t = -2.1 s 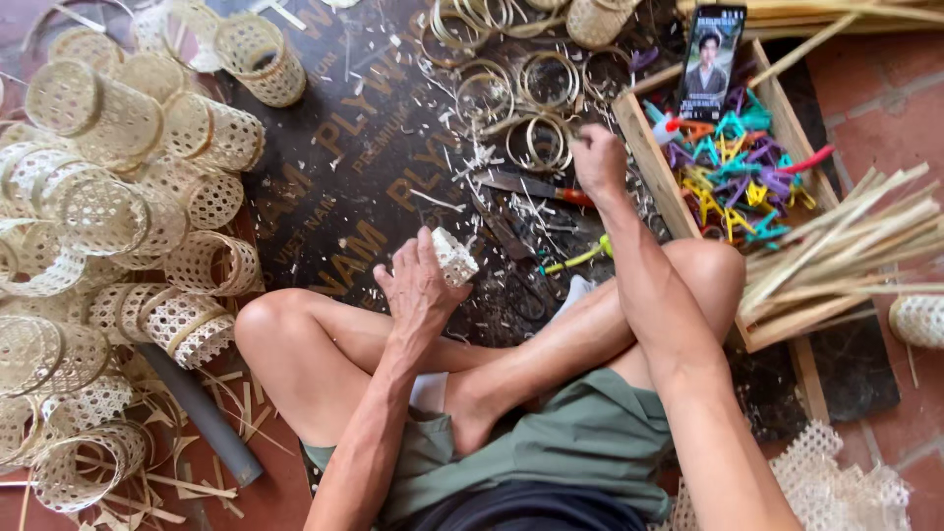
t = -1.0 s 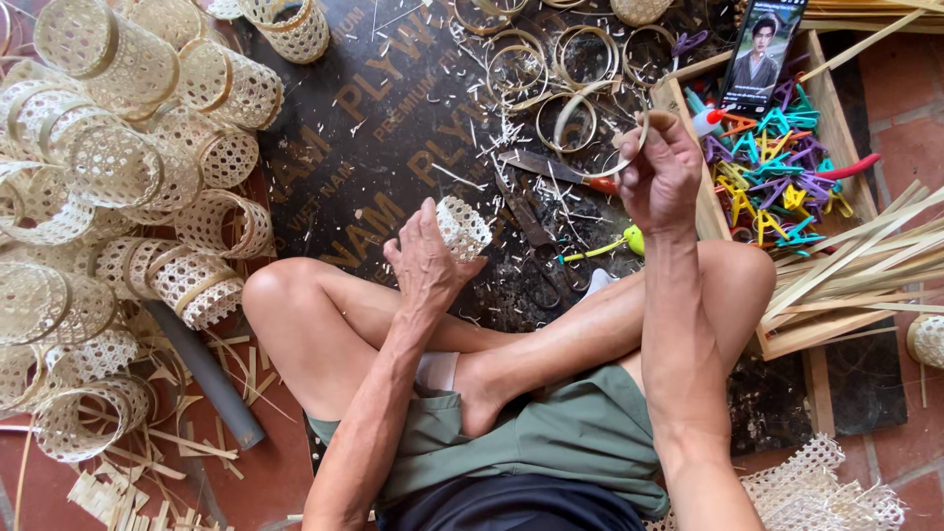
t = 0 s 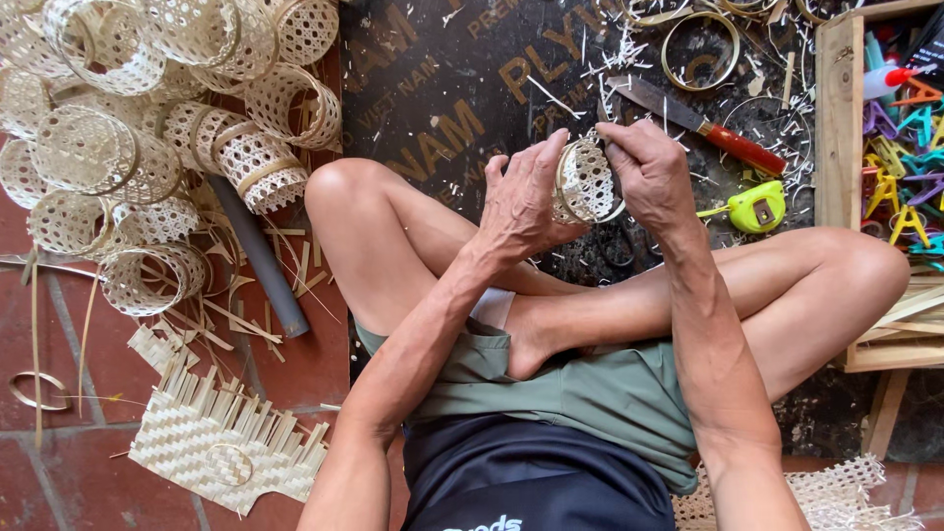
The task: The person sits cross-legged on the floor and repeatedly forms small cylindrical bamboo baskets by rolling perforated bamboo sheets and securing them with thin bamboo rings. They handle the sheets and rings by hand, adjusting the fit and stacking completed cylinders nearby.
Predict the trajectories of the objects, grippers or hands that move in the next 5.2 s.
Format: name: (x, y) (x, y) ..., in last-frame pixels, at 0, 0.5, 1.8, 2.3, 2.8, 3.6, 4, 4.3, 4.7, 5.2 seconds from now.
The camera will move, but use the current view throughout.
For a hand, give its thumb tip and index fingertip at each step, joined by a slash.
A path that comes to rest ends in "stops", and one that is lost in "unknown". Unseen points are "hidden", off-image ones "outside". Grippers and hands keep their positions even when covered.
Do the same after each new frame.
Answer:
woven bamboo cylinder: (586, 181) (580, 187) (548, 156) (551, 155) (584, 110) (568, 120) (562, 131) stops
thin bamboo ring: (592, 180) (587, 186) (549, 160) (548, 157) (602, 118) hidden hidden hidden hidden hidden
thin bamboo ring: (699, 52) (699, 52) (699, 52) (699, 52) (699, 52) (686, 62) (731, 65) (579, 167) (570, 156) (572, 152)
left hand: (582, 228)/(560, 132) (579, 239)/(568, 139) (561, 200)/(525, 117) (565, 197)/(524, 114) (523, 166)/(529, 151) (574, 176)/(528, 92) (548, 184)/(511, 95) (538, 164)/(542, 149) (545, 158)/(537, 128) (542, 157)/(528, 116)
right hand: (608, 144)/(600, 126) (599, 149)/(591, 129) (565, 171)/(565, 155) (559, 180)/(559, 170) (571, 159)/(579, 158) (739, 79)/(736, 98) (768, 62)/(763, 45) (600, 120)/(598, 113) (584, 120)/(588, 117) (593, 117)/(595, 112)

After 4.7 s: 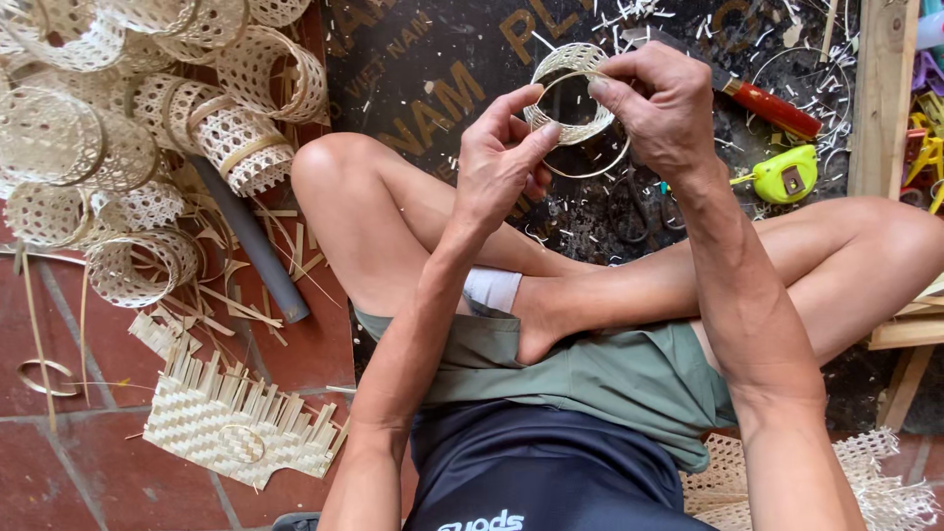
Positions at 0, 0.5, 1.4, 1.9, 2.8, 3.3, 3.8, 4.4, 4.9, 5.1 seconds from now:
woven bamboo cylinder: (572, 93) (572, 93) (573, 96) (569, 100) (573, 107) (580, 113) (556, 275) (515, 288) (528, 209) (515, 94)
thin bamboo ring: hidden hidden hidden hidden hidden hidden (559, 293) (520, 308) (537, 230) (527, 125)
thin bamboo ring: (581, 125) (585, 119) (572, 101) (567, 100) (571, 110) (579, 117) (554, 227) (506, 247) (511, 161) (491, 46)
left hand: (553, 130)/(544, 94) (550, 127)/(533, 81) (543, 75)/(548, 60) (531, 61)/(552, 49) (533, 133)/(519, 75) (545, 168)/(550, 149) (534, 352)/(546, 206) (492, 348)/(488, 238) (490, 230)/(505, 149) (482, 96)/(482, 88)
right hand: (597, 84)/(603, 80) (607, 80)/(610, 74) (593, 45)/(598, 46) (596, 40)/(583, 59) (624, 95)/(628, 73) (591, 164)/(593, 95) (593, 233)/(573, 187) (564, 330)/(535, 225) (575, 266)/(579, 117) (588, 193)/(629, 64)

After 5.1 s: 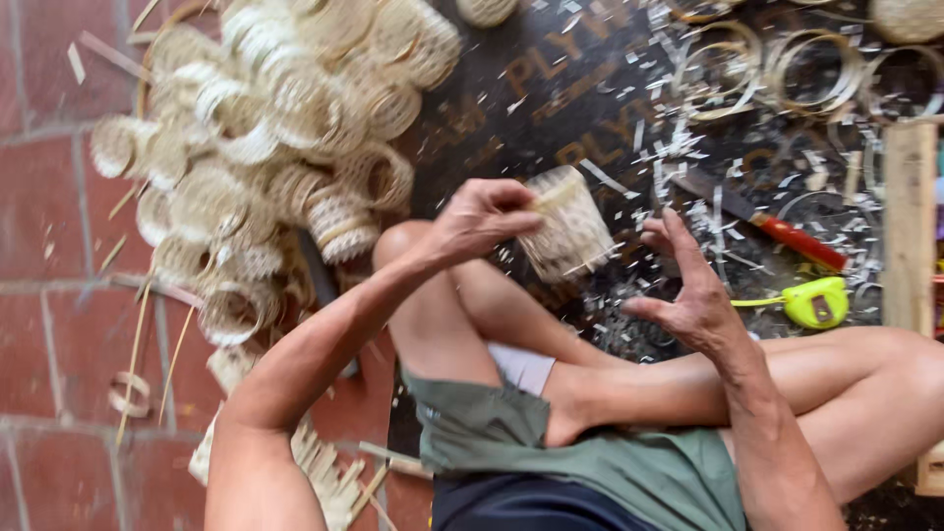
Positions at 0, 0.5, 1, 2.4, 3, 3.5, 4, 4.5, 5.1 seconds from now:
woven bamboo cylinder: (562, 224) (485, 49) (482, 69) stops
thin bamboo ring: (546, 189) (477, 33) (475, 49) (475, 49) (475, 49) (475, 49) (475, 49) hidden hidden
perforated bamboo sheet: hidden hidden hidden hidden (593, 326) (512, 245) (431, 232) (447, 240) (447, 249)
perforated bamboo sheet: hidden hidden hidden hidden (619, 210) (635, 192) stops
dark metal scissors: (671, 258) (671, 258) (671, 258) (671, 258) hidden hidden (633, 306) (693, 248) (617, 319)
left hand: (535, 221)/(536, 213) (489, 84)/(483, 60) (527, 243)/(530, 215) (598, 263)/(607, 266) (567, 266)/(582, 253) (444, 234)/(457, 211) (411, 256)/(396, 228) (511, 266)/(527, 242) (517, 271)/(558, 264)
right hand: (621, 311)/(662, 209) (886, 101)/(892, 94) outside unknown

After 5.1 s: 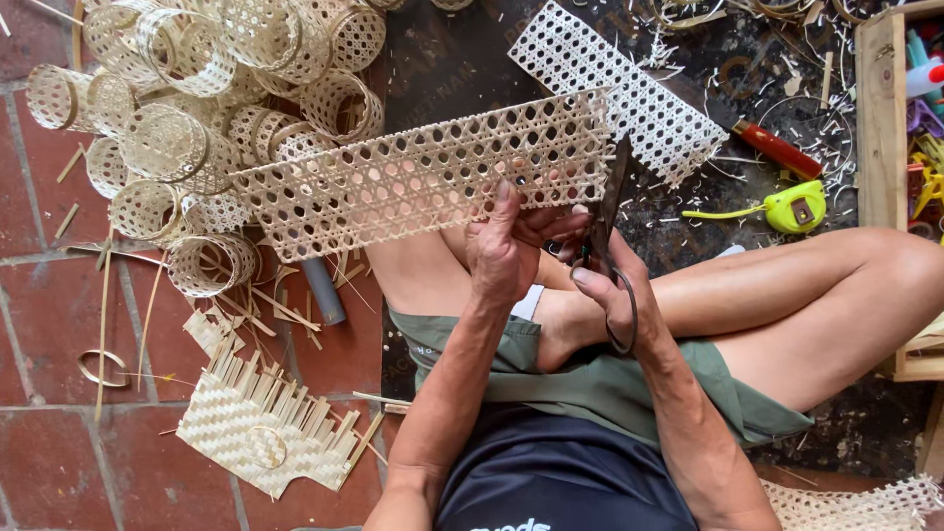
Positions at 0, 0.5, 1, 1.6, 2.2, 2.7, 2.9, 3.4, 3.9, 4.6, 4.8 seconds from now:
perforated bamboo sheet: (428, 173) (434, 187) (457, 194) (457, 173) (470, 252) (481, 281) (489, 282) (476, 257) (450, 232) (496, 245) (487, 244)
dark metal scissors: (606, 229) (604, 213) (603, 209) (604, 198) (604, 188) stops
left hand: (502, 191)/(543, 182) (513, 202)/(547, 190) (517, 211)/(541, 204) (540, 187)/(547, 172) (426, 192)/(440, 171) (454, 298)/(486, 268) (459, 304)/(492, 271) (432, 317)/(423, 276) (438, 281)/(442, 262) (471, 286)/(472, 271) (484, 282)/(485, 270)
right hand: (579, 278)/(570, 232) (581, 263)/(576, 245) (594, 240)/(588, 229) (614, 202)/(619, 169) (537, 322)/(523, 317) (504, 260)/(489, 260) (523, 258)/(504, 267) (508, 268)/(497, 258) (484, 265)/(477, 264) (515, 283)/(521, 255) (513, 280)/(512, 264)

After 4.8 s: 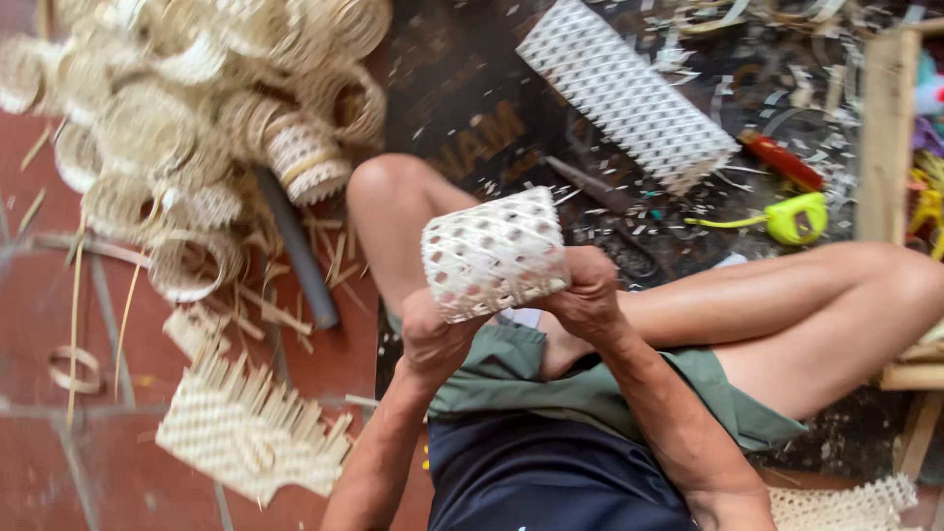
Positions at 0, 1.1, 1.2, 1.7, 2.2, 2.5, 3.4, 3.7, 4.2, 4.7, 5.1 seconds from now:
perforated bamboo sheet: (496, 254) (525, 170) (509, 186) (477, 210) (485, 177) (429, 210) (423, 220) (422, 214) (420, 217) (418, 217) (406, 224)
thin bamboo ring: hidden hidden hidden hidden hidden (495, 163) (431, 212) (433, 191) (429, 207) (423, 204) (426, 211)
left hand: (493, 293)/(495, 281) (547, 228)/(520, 125) (521, 213)/(515, 137) (484, 231)/(477, 166) (502, 222)/(457, 133) (451, 254)/(396, 165) (451, 255)/(388, 186) (452, 254)/(388, 180) (462, 241)/(379, 183) (452, 251)/(376, 190) (452, 252)/(388, 202)
right hand: (521, 290)/(520, 273) (554, 181)/(548, 191) (530, 192)/(522, 202) (588, 134)/(581, 142) (676, 31)/(675, 26) (526, 199)/(526, 186) (433, 253)/(435, 229) (442, 239)/(437, 217) (440, 233)/(446, 230) (431, 243)/(430, 234) (432, 253)/(430, 242)

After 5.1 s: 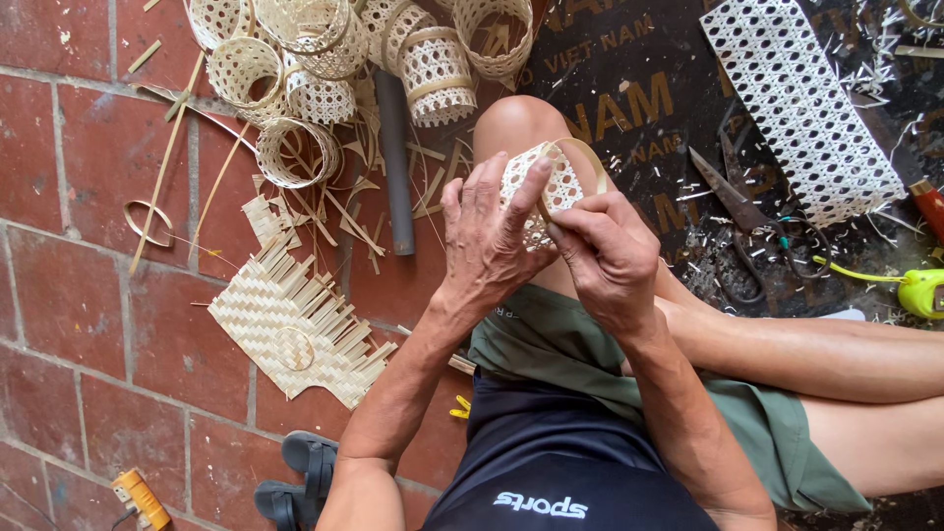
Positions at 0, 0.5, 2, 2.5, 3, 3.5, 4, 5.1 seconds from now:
perforated bamboo sheet: (540, 192) (550, 203) (521, 208) (530, 204) (537, 211) (549, 191) (530, 192) (550, 214)
thin bamboo ring: (568, 184) (549, 210) (518, 204) (525, 199) (534, 207) (568, 195) (542, 196) hidden
left hand: (567, 233)/(539, 164) (571, 241)/(516, 173) (488, 223)/(482, 186) (492, 170)/(508, 145) (493, 172)/(507, 142) (484, 203)/(497, 177) (531, 244)/(544, 218) (532, 246)/(535, 223)
right hand: (557, 230)/(562, 218) (597, 208)/(600, 177) (552, 167)/(550, 153) (550, 155)/(558, 142) (554, 159)/(543, 155) (614, 155)/(615, 138) (891, 122)/(880, 113) (744, 140)/(755, 111)

